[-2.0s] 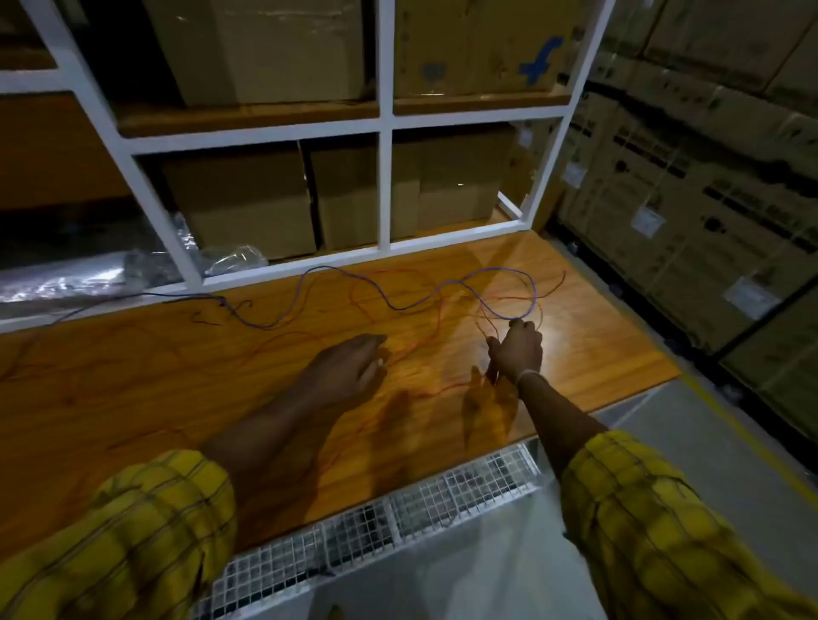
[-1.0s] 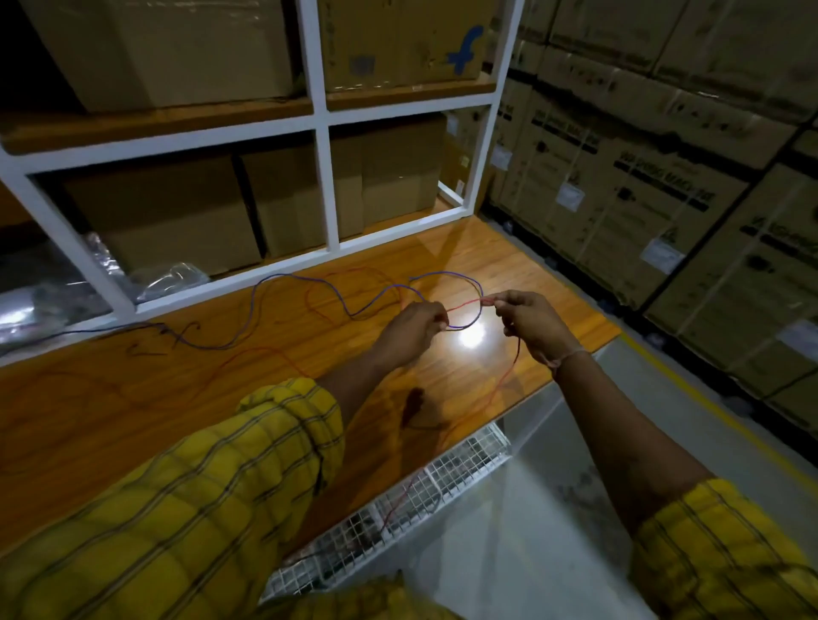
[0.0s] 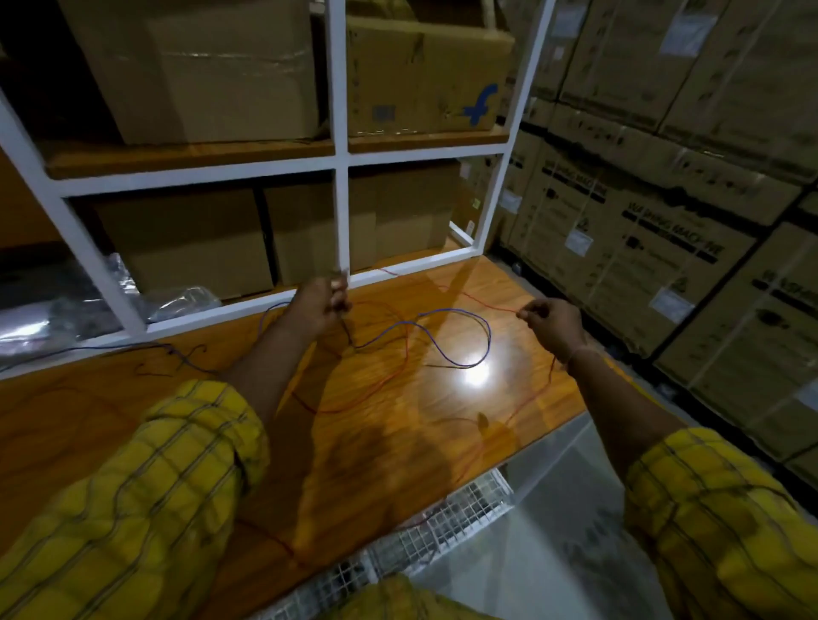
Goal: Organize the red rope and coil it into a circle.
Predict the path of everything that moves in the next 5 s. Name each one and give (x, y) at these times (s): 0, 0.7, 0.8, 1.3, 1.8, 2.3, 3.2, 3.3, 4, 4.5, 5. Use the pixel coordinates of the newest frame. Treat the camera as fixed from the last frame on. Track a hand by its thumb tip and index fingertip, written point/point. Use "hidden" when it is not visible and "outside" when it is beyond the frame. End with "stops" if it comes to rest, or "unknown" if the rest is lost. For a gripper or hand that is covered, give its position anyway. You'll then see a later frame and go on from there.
red rope: (518, 332) (532, 383) (521, 371) (446, 314) (374, 247) (365, 316) (335, 317) (313, 318) (246, 338) (225, 324) (210, 320)
left hand: (338, 283)/(343, 280) (382, 261)/(391, 267) (392, 275)/(400, 286) (384, 285)/(388, 298) (268, 227)/(263, 224) (317, 241)/(330, 250) (313, 288)/(309, 302) (286, 284)/(281, 295) (208, 294)/(191, 293) (170, 280)/(155, 272) (139, 279)/(141, 266)
right hand: (523, 312)/(522, 317) (450, 331)/(448, 339) (439, 314)/(437, 322) (442, 287)/(442, 296) (482, 285)/(477, 290) (408, 328)/(405, 334) (390, 296)/(398, 305) (403, 295)/(409, 305) (398, 323)/(398, 332) (398, 351)/(380, 338) (404, 365)/(387, 349)

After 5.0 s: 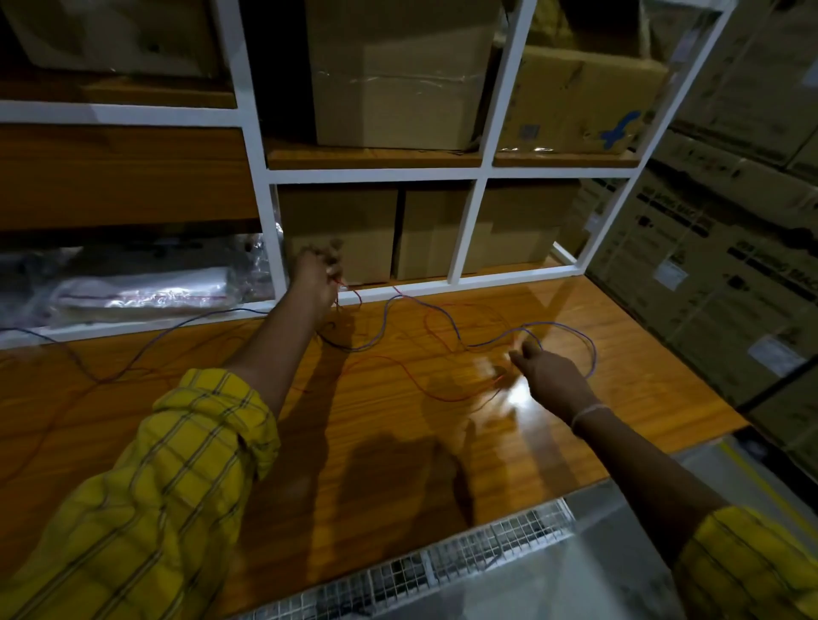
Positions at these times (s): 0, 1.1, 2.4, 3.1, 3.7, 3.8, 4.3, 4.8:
red rope: (371, 300) (428, 343) (457, 348) (366, 293) (357, 288) (371, 296) (439, 335) (418, 345)
left hand: (323, 258)/(328, 248) (413, 288)/(411, 299) (446, 300)/(445, 322) (325, 277)/(322, 274) (325, 258)/(340, 257) (349, 256)/(362, 262) (447, 303)/(450, 320) (419, 295)/(413, 308)
right hand: (532, 368)/(513, 350) (516, 317)/(513, 329) (471, 309)/(482, 321) (542, 334)/(538, 343) (518, 360)/(515, 362) (499, 364)/(491, 369) (475, 310)/(486, 318) (536, 316)/(536, 321)

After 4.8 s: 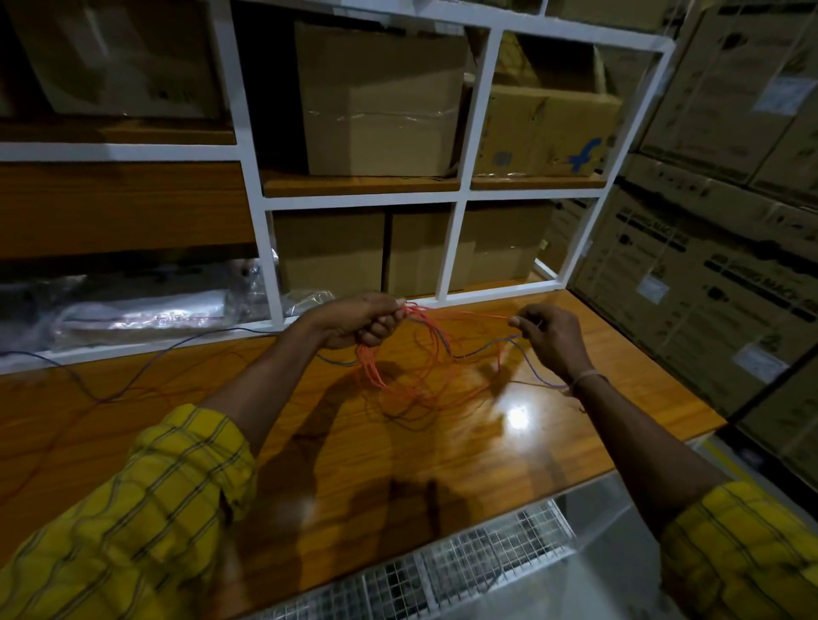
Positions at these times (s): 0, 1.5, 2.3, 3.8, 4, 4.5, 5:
red rope: (404, 352) (429, 365) (433, 349) (397, 361) (380, 378) (305, 384) (308, 384)
left hand: (403, 304)/(398, 316) (432, 315)/(430, 335) (414, 300)/(406, 314) (388, 319)/(380, 336) (367, 340)/(361, 355) (288, 346)/(287, 362) (292, 350)/(293, 368)
right hand: (512, 321)/(513, 326) (460, 311)/(460, 318) (461, 322)/(455, 330) (407, 334)/(409, 347) (390, 349)/(398, 357) (327, 352)/(338, 360) (321, 344)/(332, 357)

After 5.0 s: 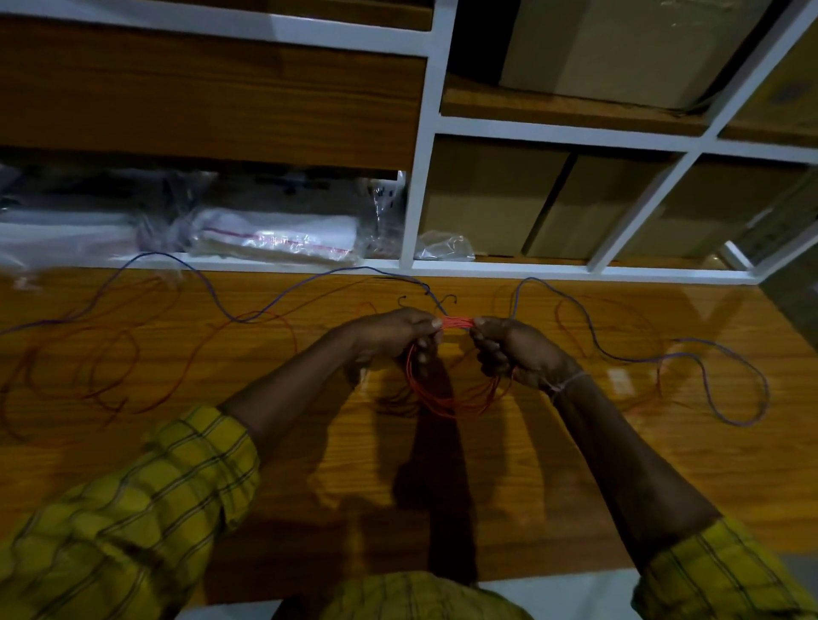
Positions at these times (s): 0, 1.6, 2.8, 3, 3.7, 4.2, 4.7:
red rope: (454, 367) (425, 371) (449, 343) (455, 341) (463, 324) (465, 320) (470, 320)
short black twist tie: (449, 299) (474, 277) (502, 290) (508, 265) (495, 293) stops
left hand: (441, 322)/(439, 345) (413, 321)/(411, 340) (443, 292)/(441, 312) (447, 288)/(446, 309) (449, 272)/(451, 294) (456, 265)/(460, 290) (459, 266)/(462, 291)
right hand: (473, 321)/(489, 343) (476, 275)/(476, 276) (518, 273)/(512, 258) (527, 260)/(521, 252) (506, 298)/(501, 284) (510, 296)/(505, 293) (521, 299)/(507, 290)

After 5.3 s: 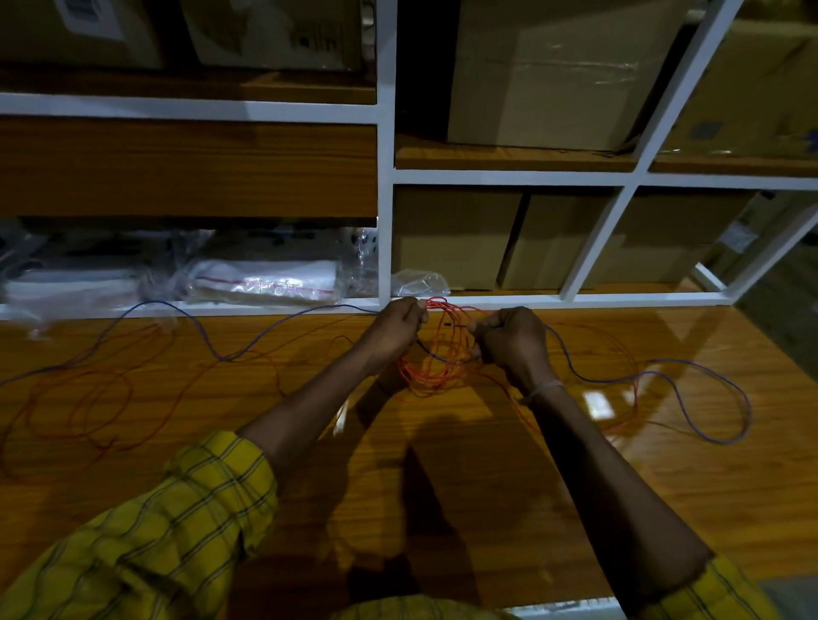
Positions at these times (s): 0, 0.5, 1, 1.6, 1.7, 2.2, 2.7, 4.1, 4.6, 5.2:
red rope: (436, 344) (448, 346) (447, 341) (446, 342) (447, 342) (452, 341) (464, 345) (471, 347) (471, 348) (465, 356)
short black twist tie: (460, 326) (456, 318) (456, 315) (460, 299) (463, 297) (467, 290) (470, 290) (481, 294) (483, 295) (472, 298)
left hand: (420, 300)/(424, 322) (441, 304)/(441, 328) (439, 300)/(439, 320) (446, 295)/(452, 308) (451, 294)/(457, 307) (452, 292)/(459, 305) (462, 294)/(468, 308) (474, 296)/(474, 308) (474, 297)/(476, 306) (462, 293)/(470, 308)
right hand: (475, 323)/(477, 344) (460, 325)/(462, 327) (459, 329)/(458, 330) (473, 304)/(470, 313) (480, 300)/(477, 309) (481, 291)/(483, 303) (483, 282)/(490, 290) (489, 294)/(489, 289) (489, 295)/(490, 290) (479, 296)/(479, 295)

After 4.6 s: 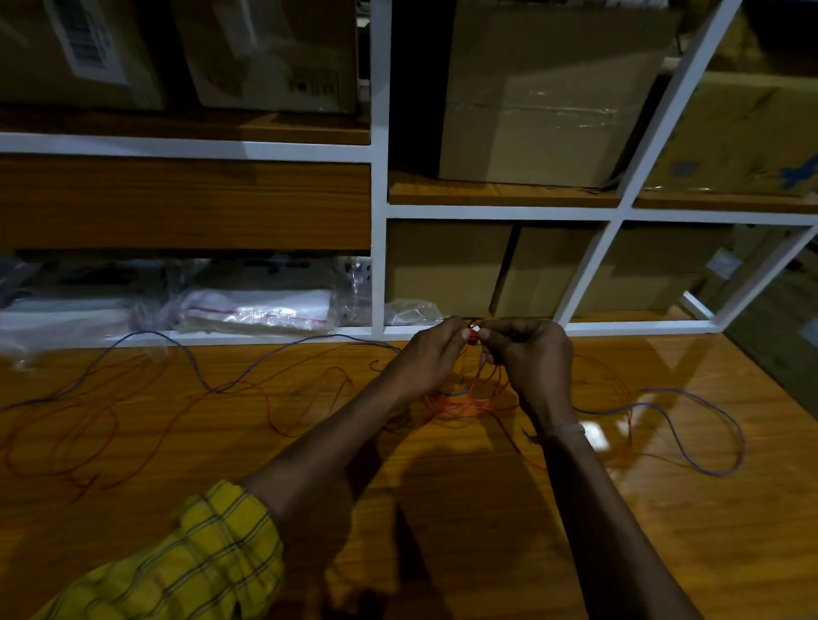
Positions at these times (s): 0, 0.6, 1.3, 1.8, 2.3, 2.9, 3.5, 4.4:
red rope: (463, 382) (458, 390) (462, 396) (460, 394) (459, 395) (456, 397) (454, 395) (462, 401)
left hand: (465, 331)/(468, 339) (454, 327)/(462, 342) (457, 329)/(466, 347) (461, 331)/(468, 348) (461, 330)/(467, 346) (465, 338)/(469, 349) (467, 343)/(471, 349) (466, 345)/(468, 359)
right hand: (481, 329)/(481, 324) (470, 330)/(470, 329) (473, 338)/(471, 340) (475, 338)/(476, 343) (476, 339)/(477, 345) (476, 338)/(481, 341) (476, 349)/(480, 347) (492, 329)/(486, 333)

